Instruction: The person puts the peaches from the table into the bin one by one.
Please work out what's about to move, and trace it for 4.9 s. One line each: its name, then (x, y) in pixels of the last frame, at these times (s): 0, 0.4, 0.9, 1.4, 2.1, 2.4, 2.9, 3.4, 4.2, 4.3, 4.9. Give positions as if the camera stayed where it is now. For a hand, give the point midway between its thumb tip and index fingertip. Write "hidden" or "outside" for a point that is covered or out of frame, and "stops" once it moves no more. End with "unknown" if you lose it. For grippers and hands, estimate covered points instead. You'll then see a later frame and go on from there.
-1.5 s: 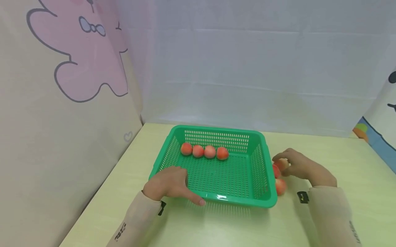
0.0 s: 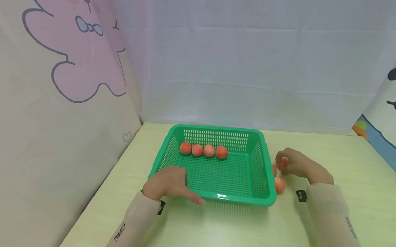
pale orange-pink peach: (283, 163) (284, 163) (285, 163) (285, 163) (286, 164) (287, 164) (287, 162) (286, 157) (287, 148) (287, 149) (292, 147)
right hand: (279, 169) (280, 169) (282, 169) (284, 169) (288, 167) (287, 167) (285, 162) (279, 155) (280, 147) stops

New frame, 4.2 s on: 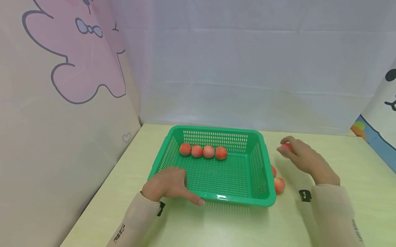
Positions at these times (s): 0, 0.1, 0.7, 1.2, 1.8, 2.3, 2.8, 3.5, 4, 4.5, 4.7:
pale orange-pink peach: (286, 149) (287, 149) (291, 148) (292, 144) (294, 142) (300, 141) (300, 141) (296, 142) (289, 144) (287, 147) (286, 148)
right hand: (280, 147) (280, 148) (282, 147) (285, 144) (287, 140) (293, 141) (294, 141) (291, 141) (283, 143) (281, 145) (280, 145)

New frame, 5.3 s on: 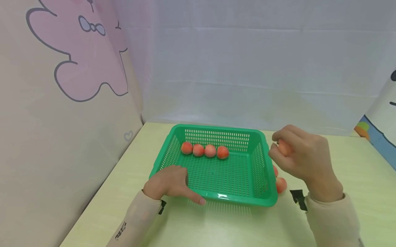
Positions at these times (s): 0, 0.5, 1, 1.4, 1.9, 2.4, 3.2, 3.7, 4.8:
pale orange-pink peach: (285, 148) (280, 148) (277, 151) (268, 152) (238, 151) (218, 143) (193, 134) (192, 128) (181, 130)
right hand: (278, 145) (273, 145) (269, 147) (262, 148) (236, 149) (220, 140) (197, 132) (189, 127) (177, 130)

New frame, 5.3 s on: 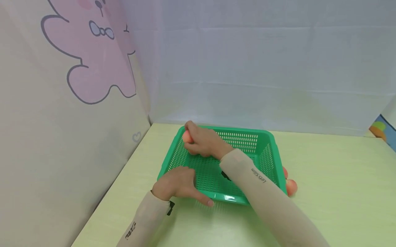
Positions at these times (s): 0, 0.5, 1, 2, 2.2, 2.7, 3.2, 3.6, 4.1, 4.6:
pale orange-pink peach: (187, 137) (188, 144) (190, 149) (191, 156) stops
right hand: (188, 138) (185, 144) (186, 151) (188, 158) (188, 159) (188, 158) (187, 158) (187, 158) (186, 150) (189, 148)

